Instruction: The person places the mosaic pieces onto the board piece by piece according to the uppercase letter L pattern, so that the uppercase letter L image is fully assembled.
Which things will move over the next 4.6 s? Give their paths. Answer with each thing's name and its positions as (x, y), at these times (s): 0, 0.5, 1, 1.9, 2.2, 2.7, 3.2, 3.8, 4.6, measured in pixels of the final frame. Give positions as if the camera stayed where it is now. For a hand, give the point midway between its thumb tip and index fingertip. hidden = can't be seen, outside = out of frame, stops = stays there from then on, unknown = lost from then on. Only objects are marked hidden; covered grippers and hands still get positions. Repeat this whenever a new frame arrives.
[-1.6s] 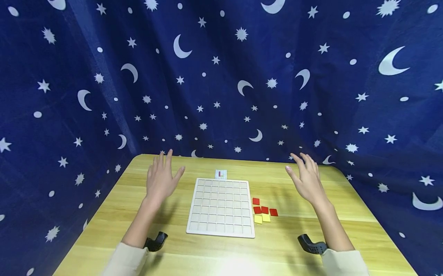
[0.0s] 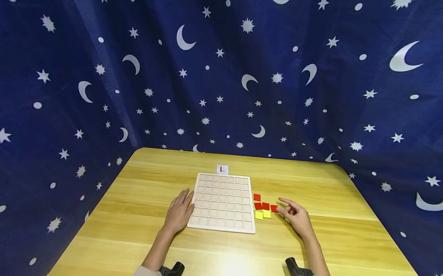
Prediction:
red square mosaic tile: (274, 209) (274, 208) (275, 209) (272, 202) (267, 194) (249, 177) (232, 167) (220, 169) (216, 179)
right hand: (285, 206) (280, 212) (280, 213) (277, 205) (272, 197) (253, 180) (236, 169) (224, 171) (219, 181)

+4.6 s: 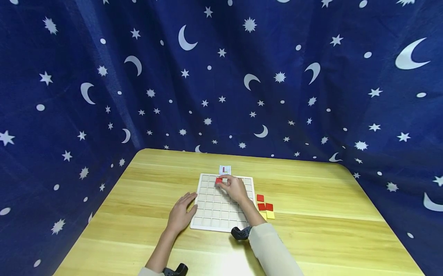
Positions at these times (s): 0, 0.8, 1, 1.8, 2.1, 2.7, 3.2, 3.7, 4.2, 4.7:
right hand: (222, 182) (222, 185) (222, 185) (222, 185) (222, 185) (222, 185) (227, 183) (244, 181) (265, 186) (267, 197)

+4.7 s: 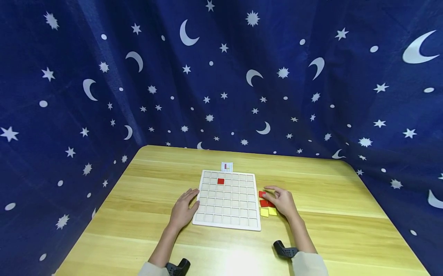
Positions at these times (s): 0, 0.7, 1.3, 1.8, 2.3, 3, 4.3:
red square mosaic tile: (262, 194) (263, 193) (264, 192) (265, 190) (262, 186) (246, 177) (220, 187)
right hand: (269, 194) (269, 195) (269, 195) (271, 193) (267, 189) (252, 179) (224, 189)

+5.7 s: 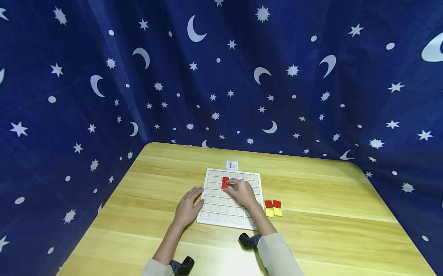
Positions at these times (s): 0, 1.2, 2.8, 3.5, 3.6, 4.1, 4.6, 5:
right hand: (229, 188) (232, 187) (291, 201) (286, 205) stops

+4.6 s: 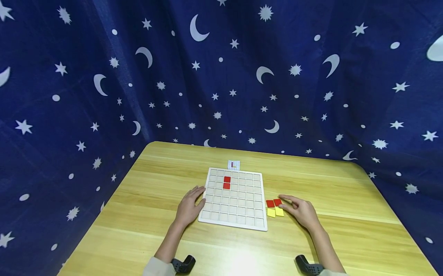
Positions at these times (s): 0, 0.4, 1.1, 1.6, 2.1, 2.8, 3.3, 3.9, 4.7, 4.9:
red square mosaic tile: (278, 202) (280, 201) (281, 201) (283, 198) (283, 191) (268, 183) (246, 183) (228, 188) (226, 193) (226, 192)
right hand: (286, 203) (287, 204) (287, 204) (290, 201) (290, 195) (275, 186) (252, 186) (233, 191) (230, 195) (230, 195)

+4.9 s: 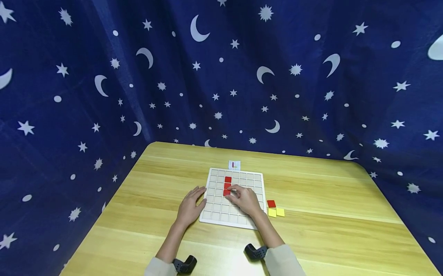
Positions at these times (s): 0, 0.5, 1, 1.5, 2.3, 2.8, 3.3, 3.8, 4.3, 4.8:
right hand: (231, 195) (232, 194) (231, 195) (232, 195) (236, 196) (251, 193) (276, 192) (282, 198) (280, 204) (278, 206)

